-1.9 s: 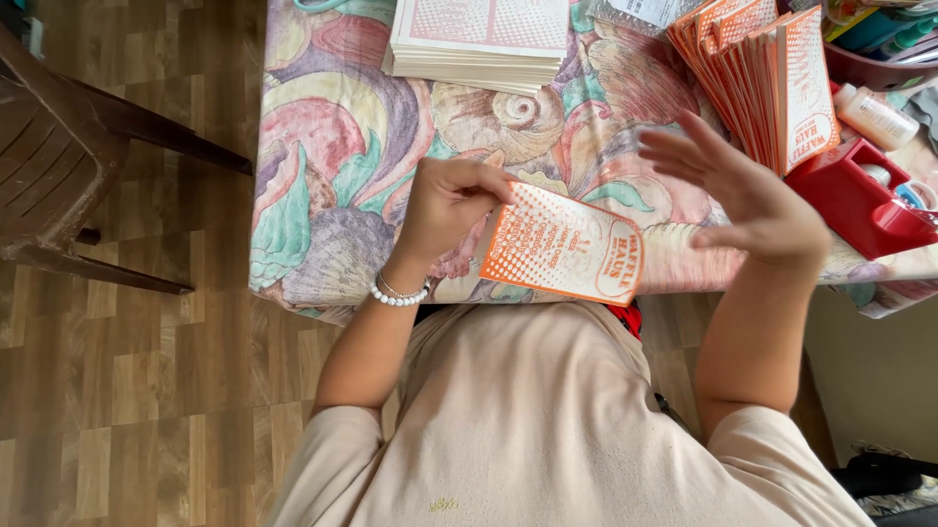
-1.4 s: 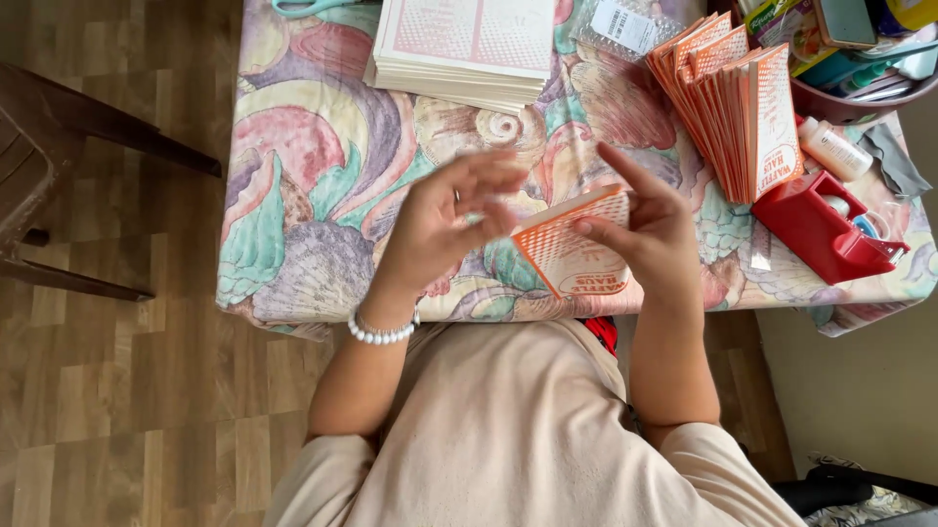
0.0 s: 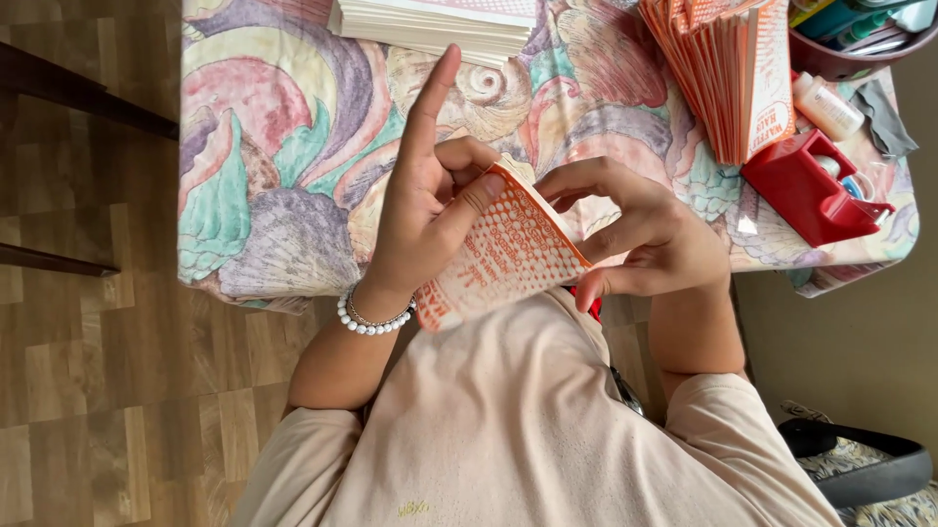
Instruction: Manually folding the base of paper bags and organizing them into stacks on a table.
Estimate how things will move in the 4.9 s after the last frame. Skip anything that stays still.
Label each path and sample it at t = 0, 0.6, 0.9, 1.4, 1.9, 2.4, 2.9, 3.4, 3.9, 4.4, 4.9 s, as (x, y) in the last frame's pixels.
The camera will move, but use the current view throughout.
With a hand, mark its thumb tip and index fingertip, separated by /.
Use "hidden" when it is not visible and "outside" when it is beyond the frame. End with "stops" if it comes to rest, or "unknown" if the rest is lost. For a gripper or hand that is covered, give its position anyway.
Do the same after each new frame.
folded orange and white paper bag: (498, 252) (519, 237) (523, 234) (537, 241) (503, 138) (519, 173) (517, 175) stops
left hand: (505, 171)/(447, 59) (486, 201)/(491, 180) (481, 195)/(483, 174) (488, 199)/(496, 186) (433, 132)/(435, 122) (435, 189)/(438, 165) (471, 224)/(459, 168) (465, 230)/(458, 175) (460, 229)/(458, 171) (462, 228)/(454, 168) (464, 227)/(477, 173)
right hand: (588, 304)/(561, 278) (581, 195)/(603, 150) (580, 193)/(604, 149) (583, 189)/(601, 142) (449, 167)/(457, 153) (499, 213)/(497, 212) (505, 221)/(499, 224) (506, 221)/(499, 228) (469, 173)/(463, 150) (527, 162)/(534, 139) (518, 207)/(505, 198)

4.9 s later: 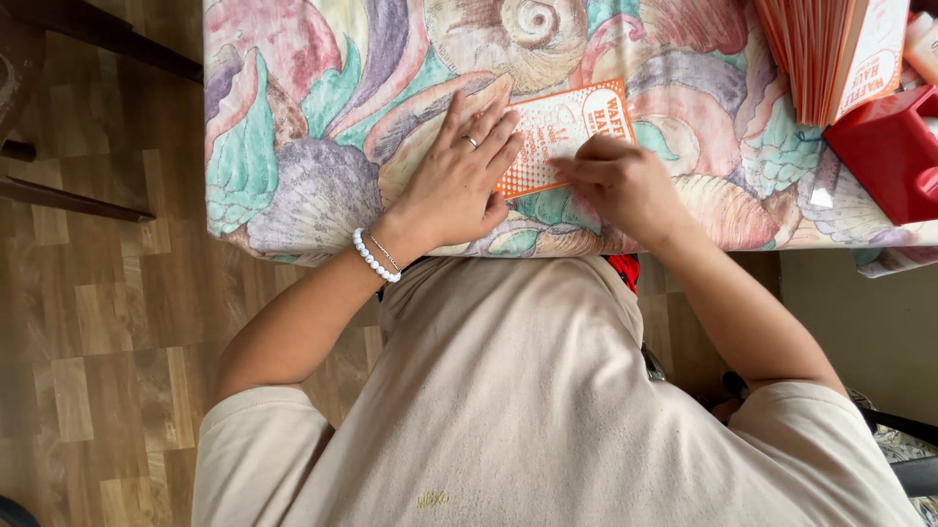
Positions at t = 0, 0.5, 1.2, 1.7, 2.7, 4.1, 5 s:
folded orange and white paper bag: (560, 138) (558, 141) (558, 149) outside (877, 27) stops
left hand: (504, 194)/(522, 134) (496, 199)/(508, 126) (504, 189)/(522, 124) (464, 164)/(436, 99) (450, 150)/(432, 82) outside outside
right hand: (564, 173)/(550, 162) (530, 133)/(530, 106) (525, 137)/(531, 96) outside outside outside outside

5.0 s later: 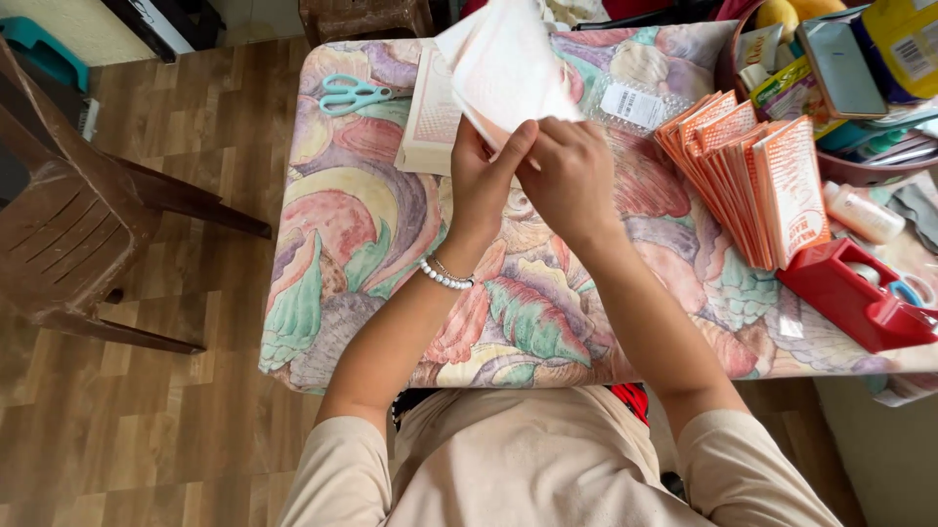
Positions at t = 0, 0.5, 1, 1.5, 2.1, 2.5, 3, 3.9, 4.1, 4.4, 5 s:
unfolded printed paper bag sheets: (506, 70) (523, 280) (524, 292) (541, 284) (541, 278) (541, 284) (557, 324) (508, 311) (501, 317) (504, 306) (513, 299)
left hand: (533, 124)/(505, 96) (503, 205)/(501, 192) (498, 231)/(495, 222) (485, 233)/(470, 207) (480, 227)/(489, 224) (486, 229)/(494, 231) (547, 255)/(526, 208) (470, 263)/(475, 262) (469, 260)/(470, 256) (467, 261)/(474, 257) (466, 264)/(478, 264)
right hand: (523, 140)/(530, 156) (591, 238)/(677, 150) (593, 238)/(620, 215) (590, 241)/(620, 217) (591, 240)/(615, 221) (585, 246)/(641, 207) (595, 238)/(607, 239) (596, 259)/(617, 251) (582, 271)/(612, 253) (585, 272)/(618, 238) (592, 264)/(624, 242)

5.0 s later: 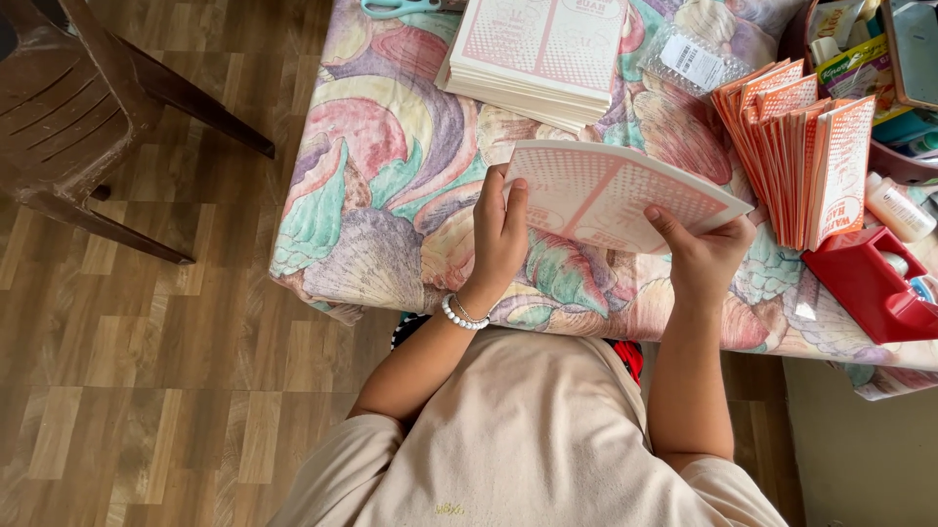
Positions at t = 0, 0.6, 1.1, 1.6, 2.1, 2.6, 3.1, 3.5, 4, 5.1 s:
unfolded printed paper bag sheets: (608, 190) (612, 190) (607, 193) (622, 260) (589, 254) stops
left hand: (516, 182)/(527, 185) (513, 181)/(528, 186) (517, 177)/(526, 193) (526, 237)/(526, 202) (512, 190)/(525, 187) (525, 195)/(532, 194) (528, 201)/(515, 205) (528, 187)/(522, 198) (529, 193)/(526, 197) (506, 223)/(540, 195)
right hand: (640, 206)/(678, 187) (642, 200)/(681, 188) (612, 153)/(621, 139) (635, 186)/(624, 190) (573, 189)/(574, 183) (582, 189)/(588, 195) (572, 197)/(572, 202) (573, 198)/(548, 194) (572, 202)/(556, 196) (569, 207)/(551, 195)

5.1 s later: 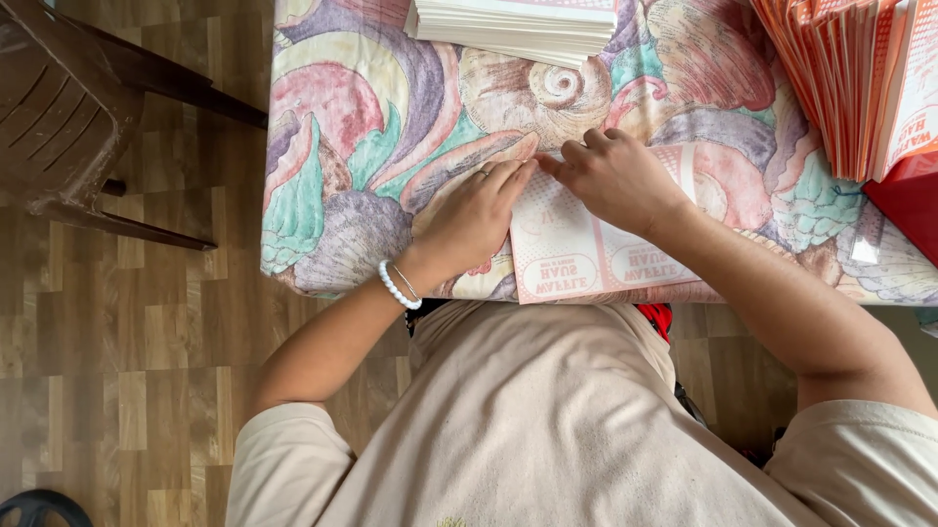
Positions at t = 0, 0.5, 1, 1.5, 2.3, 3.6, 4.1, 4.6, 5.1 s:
left hand: (499, 200)/(534, 165) (523, 187)/(545, 155) (531, 185)/(551, 157) (543, 177)/(552, 167) (556, 190)/(576, 156) (571, 181)/(588, 158) (572, 181)/(590, 159) (594, 183)/(599, 162) (607, 176)/(625, 144)
right hand: (571, 170)/(549, 158) (573, 163)/(582, 170) (604, 156)/(613, 161) (596, 160)/(609, 167) (646, 152)/(631, 153) (680, 139)/(660, 142) (646, 145)/(665, 156) (652, 145)/(663, 155) (689, 138)/(679, 147)

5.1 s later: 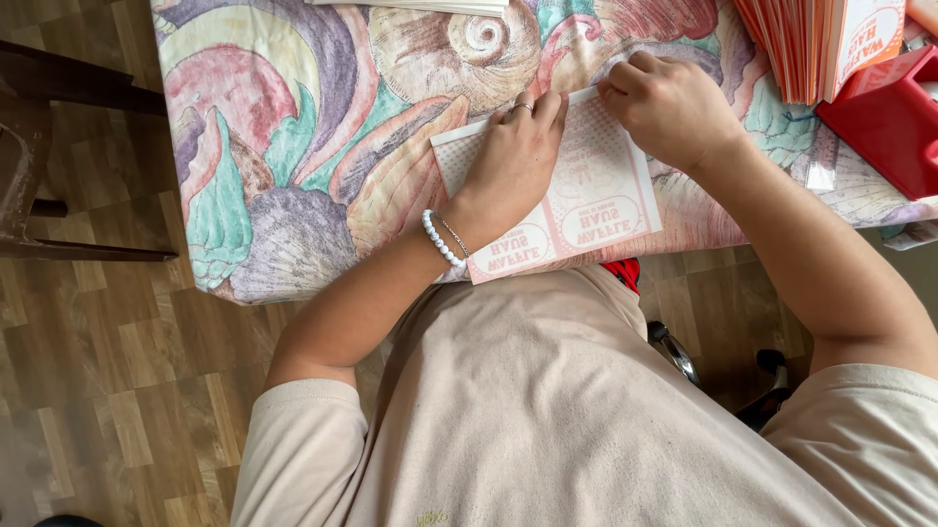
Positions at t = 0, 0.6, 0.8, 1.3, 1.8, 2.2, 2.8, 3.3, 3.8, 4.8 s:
unfolded printed paper bag sheets: (545, 181) (545, 182) (547, 187) (556, 65) (516, 118) (519, 191) (493, 206) stops
left hand: (545, 138)/(559, 101) (544, 118)/(553, 106) (530, 112)/(555, 89) (462, 84)/(457, 89) (405, 142)/(434, 160) (413, 181)/(410, 226) (420, 174)/(422, 151) (382, 145)/(389, 130) (379, 133)/(390, 121) (386, 136)/(391, 129)
right hand: (628, 83)/(618, 95) (651, 69)/(632, 75) (718, 71)/(683, 30) (640, 108)/outside (542, 121)/(611, 32) (570, 145)/(749, 10) (419, 128)/(425, 119) (432, 119)/(411, 103) (450, 104)/(437, 102) (523, 80)/(503, 90)

